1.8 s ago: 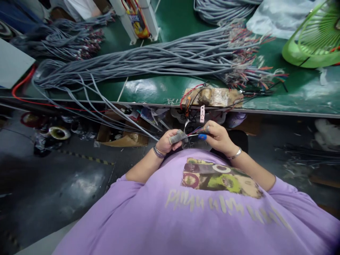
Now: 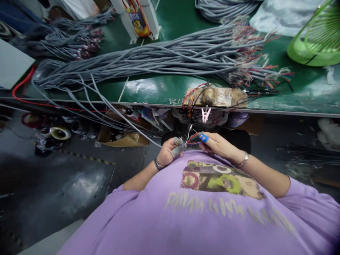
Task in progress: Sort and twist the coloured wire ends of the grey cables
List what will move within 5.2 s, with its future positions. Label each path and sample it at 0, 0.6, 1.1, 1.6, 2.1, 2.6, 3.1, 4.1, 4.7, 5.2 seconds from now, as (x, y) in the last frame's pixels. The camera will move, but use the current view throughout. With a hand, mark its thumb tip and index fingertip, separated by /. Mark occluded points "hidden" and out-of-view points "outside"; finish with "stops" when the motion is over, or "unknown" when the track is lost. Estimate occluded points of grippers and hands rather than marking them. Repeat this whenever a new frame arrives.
grey cable with coloured wire ends: (186, 144) (189, 146) (190, 145) (179, 156) (176, 134) (185, 146) (197, 133) (202, 125) (203, 128) (204, 130)
left hand: (183, 147)/(182, 148) (190, 149)/(185, 149) (190, 149)/(186, 149) (177, 155)/(179, 155) (173, 137)/(175, 140) (182, 148)/(183, 150) (196, 135)/(195, 132) (202, 129)/(200, 126) (205, 132)/(202, 130) (205, 133)/(201, 133)
right hand: (199, 137)/(198, 145) (201, 135)/(203, 142) (200, 137)/(201, 138) (219, 127)/(225, 129) (194, 147)/(185, 143) (191, 145)/(191, 147) (219, 115)/(215, 128) (209, 100)/(206, 115) stops

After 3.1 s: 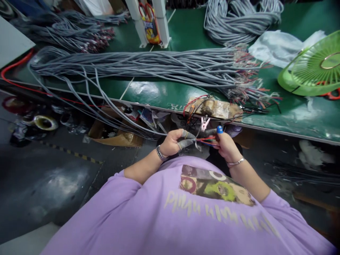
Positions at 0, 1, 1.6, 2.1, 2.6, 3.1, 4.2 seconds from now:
grey cable with coloured wire ends: (195, 140) (200, 133) (201, 136) (202, 138) (203, 148) (181, 134) (200, 132)
left hand: (194, 142)/(193, 139) (200, 137)/(198, 134) (202, 140)/(199, 138) (202, 141)/(199, 140) (204, 149)/(201, 148) (179, 137)/(179, 137) (198, 135)/(198, 131)
right hand: (216, 126)/(211, 137) (209, 110)/(205, 124) (211, 110)/(203, 123) (210, 111)/(204, 124) (212, 111)/(204, 123) (198, 140)/(200, 141) (211, 110)/(203, 123)

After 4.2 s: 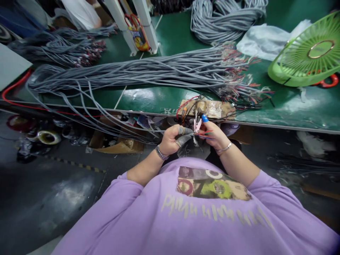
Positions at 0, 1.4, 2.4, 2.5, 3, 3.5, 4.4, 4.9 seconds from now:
grey cable with coloured wire ends: (193, 134) (192, 148) (193, 140) (193, 141) (194, 143) (190, 151) (190, 144) (187, 148)
left hand: (191, 138)/(192, 134) (190, 151)/(189, 150) (191, 144)/(192, 140) (191, 144)/(192, 141) (192, 146)/(192, 143) (187, 156)/(188, 152) (187, 145)/(187, 146) (188, 151)/(187, 152)
right hand: (202, 112)/(197, 125) (206, 115)/(200, 129) (204, 113)/(203, 126) (203, 112)/(199, 126) (203, 110)/(196, 124) (203, 121)/(201, 132) (203, 147)/(202, 146) (193, 154)/(187, 150)

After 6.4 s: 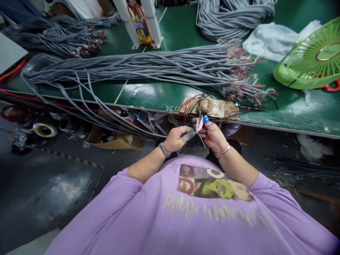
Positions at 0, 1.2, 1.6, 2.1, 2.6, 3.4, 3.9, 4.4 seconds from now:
grey cable with coloured wire ends: (197, 132) (186, 150) (194, 142) (195, 143) (195, 144) (190, 155) (182, 122) hidden
left hand: (195, 134)/(194, 135) (184, 155)/(184, 153) (192, 144)/(192, 143) (193, 145)/(193, 145) (193, 146)/(192, 146) (188, 157)/(188, 157) (181, 128)/(183, 121) unknown
right hand: (205, 113)/(200, 125) (209, 117)/(200, 130) (206, 113)/(199, 125) (204, 110)/(197, 122) (205, 110)/(198, 123) (208, 114)/(201, 126) (211, 124)/(211, 130) (205, 130)/(208, 134)

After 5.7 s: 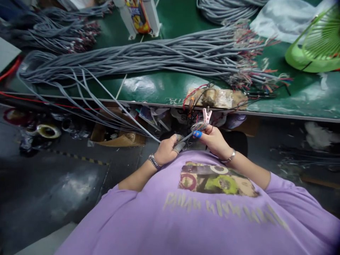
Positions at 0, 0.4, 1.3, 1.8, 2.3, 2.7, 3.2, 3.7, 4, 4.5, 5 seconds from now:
grey cable with coloured wire ends: (186, 139) (193, 133) (189, 134) (181, 135) (189, 134) (190, 133) (181, 134) (194, 134) (179, 126) (182, 133) (184, 132)
left hand: (183, 145)/(183, 141) (195, 136)/(190, 136) (191, 138)/(187, 138) (182, 138)/(179, 136) (191, 136)/(185, 134) (190, 132)/(188, 130) (160, 122)/(168, 133) (194, 136)/(192, 141) (178, 129)/(181, 134) (180, 135)/(181, 141) (183, 133)/(182, 140)
right hand: (192, 134)/(194, 131) (195, 133)/(195, 132) (191, 134)/(196, 135) (193, 128)/(198, 130) (191, 135)/(192, 134) (192, 135)/(197, 134) (196, 133)/(200, 132) (197, 132)/(202, 132) (197, 127)/(201, 133) (189, 137)/(184, 132) (192, 138)/(187, 137)

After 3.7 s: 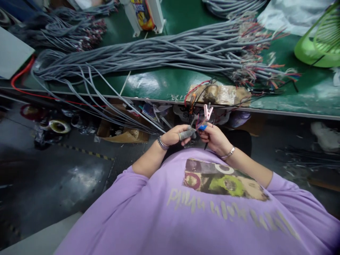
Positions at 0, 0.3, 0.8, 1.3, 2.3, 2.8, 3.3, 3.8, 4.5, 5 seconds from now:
grey cable with coloured wire ends: (194, 130) (179, 122) (182, 129) (184, 128) (181, 130) (185, 129) (192, 134) (191, 134) (193, 133) (178, 125)
left hand: (194, 133)/(193, 138) (178, 125)/(182, 130) (180, 131)/(181, 137) (183, 129)/(182, 136) (179, 133)/(182, 138) (185, 134)/(183, 132) (190, 138)/(187, 139) (190, 138)/(187, 138) (191, 135)/(189, 137) (175, 128)/(175, 129)
right hand: (197, 128)/(203, 129) (198, 124)/(202, 130) (189, 133)/(184, 128) (192, 134)/(187, 133) (183, 131)/(186, 127) (202, 130)/(202, 139) (205, 134)/(207, 134) (204, 133)/(209, 136) (203, 139)/(207, 144) (218, 140)/(218, 151)

